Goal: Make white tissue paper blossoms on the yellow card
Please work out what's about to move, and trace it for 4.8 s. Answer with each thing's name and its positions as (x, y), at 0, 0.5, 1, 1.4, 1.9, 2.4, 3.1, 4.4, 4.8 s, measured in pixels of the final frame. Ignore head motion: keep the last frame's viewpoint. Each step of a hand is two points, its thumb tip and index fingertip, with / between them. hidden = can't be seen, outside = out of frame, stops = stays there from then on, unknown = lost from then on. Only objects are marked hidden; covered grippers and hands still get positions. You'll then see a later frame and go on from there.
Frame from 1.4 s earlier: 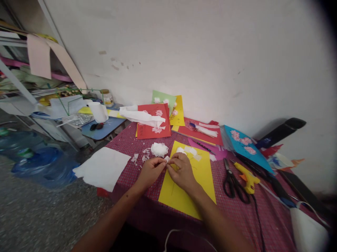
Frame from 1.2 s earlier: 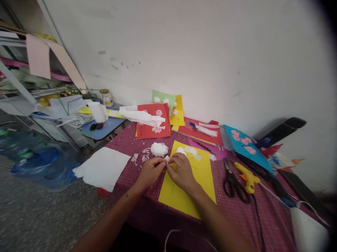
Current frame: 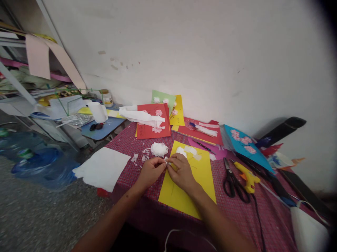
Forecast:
white tissue petal: hidden hidden hidden hidden hidden (171, 158) (165, 149) hidden hidden
left hand: (165, 164)/(167, 166) (165, 163)/(167, 166) (164, 164)/(166, 167) (164, 162)/(165, 166) (165, 163)/(165, 165) (162, 160)/(162, 163) (159, 158)/(160, 161) (164, 161)/(165, 163) (164, 162)/(166, 163)
right hand: (169, 165)/(166, 161) (169, 166)/(167, 165) (170, 165)/(169, 167) (170, 164)/(170, 166) (170, 163)/(170, 166) (174, 159)/(175, 162) (169, 152)/(168, 152) (167, 163)/(166, 163) (169, 162)/(167, 165)

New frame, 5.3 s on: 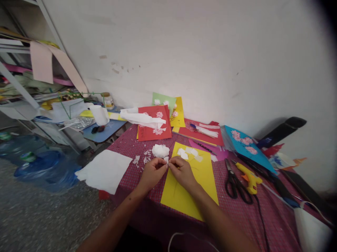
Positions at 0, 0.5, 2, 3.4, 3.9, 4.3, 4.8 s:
small stack of white tissue petals: (166, 160) (166, 162) (159, 159) (165, 159) stops
left hand: (167, 166)/(167, 165) (165, 164)/(166, 166) (158, 159)/(157, 160) (164, 162)/(164, 163) (163, 162)/(163, 164) (165, 164)/(165, 162) (163, 161)/(163, 162)
right hand: (171, 164)/(169, 167) (171, 164)/(169, 167) (180, 154)/(179, 158) (167, 161)/(167, 165) stops

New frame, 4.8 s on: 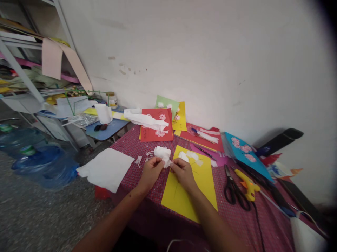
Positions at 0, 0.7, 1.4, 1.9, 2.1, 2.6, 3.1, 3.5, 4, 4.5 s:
small stack of white tissue petals: (166, 162) (162, 159) (162, 159) (165, 159) (167, 160) (167, 159) (163, 160) (159, 157) (158, 157) (165, 158)
white tissue petal: hidden (171, 160) (167, 153) hidden hidden hidden hidden hidden hidden hidden
white tissue petal: hidden hidden hidden hidden hidden hidden (171, 160) (175, 155) (167, 153) hidden
left hand: (165, 162)/(166, 164) (160, 158)/(160, 159) (160, 158)/(160, 159) (166, 163)/(168, 163) (166, 163)/(169, 162) (167, 165)/(171, 164) (161, 159)/(162, 159) (156, 156)/(156, 156) (156, 157)/(158, 157) (166, 163)/(169, 162)
right hand: (171, 164)/(172, 168) (176, 161)/(175, 164) (169, 155)/(169, 154) (169, 165)/(167, 165) (170, 165)/(168, 165) (171, 164)/(169, 167) (175, 160)/(175, 166) (178, 155)/(177, 160) (171, 156)/(170, 156) (169, 164)/(167, 162)

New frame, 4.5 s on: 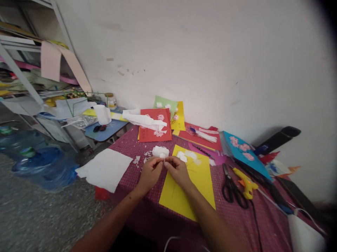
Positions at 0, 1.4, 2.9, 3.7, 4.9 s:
small stack of white tissue petals: (163, 157) (159, 158) (171, 164) (173, 162) (171, 163)
left hand: (163, 163)/(166, 161) (157, 161)/(156, 159) (170, 164)/(171, 161) (171, 166)/(172, 164) (172, 168)/(172, 170)
right hand: (166, 163)/(164, 162) (168, 150)/(165, 150) (175, 165)/(173, 162) (178, 159)/(177, 164) (173, 166)/(172, 165)

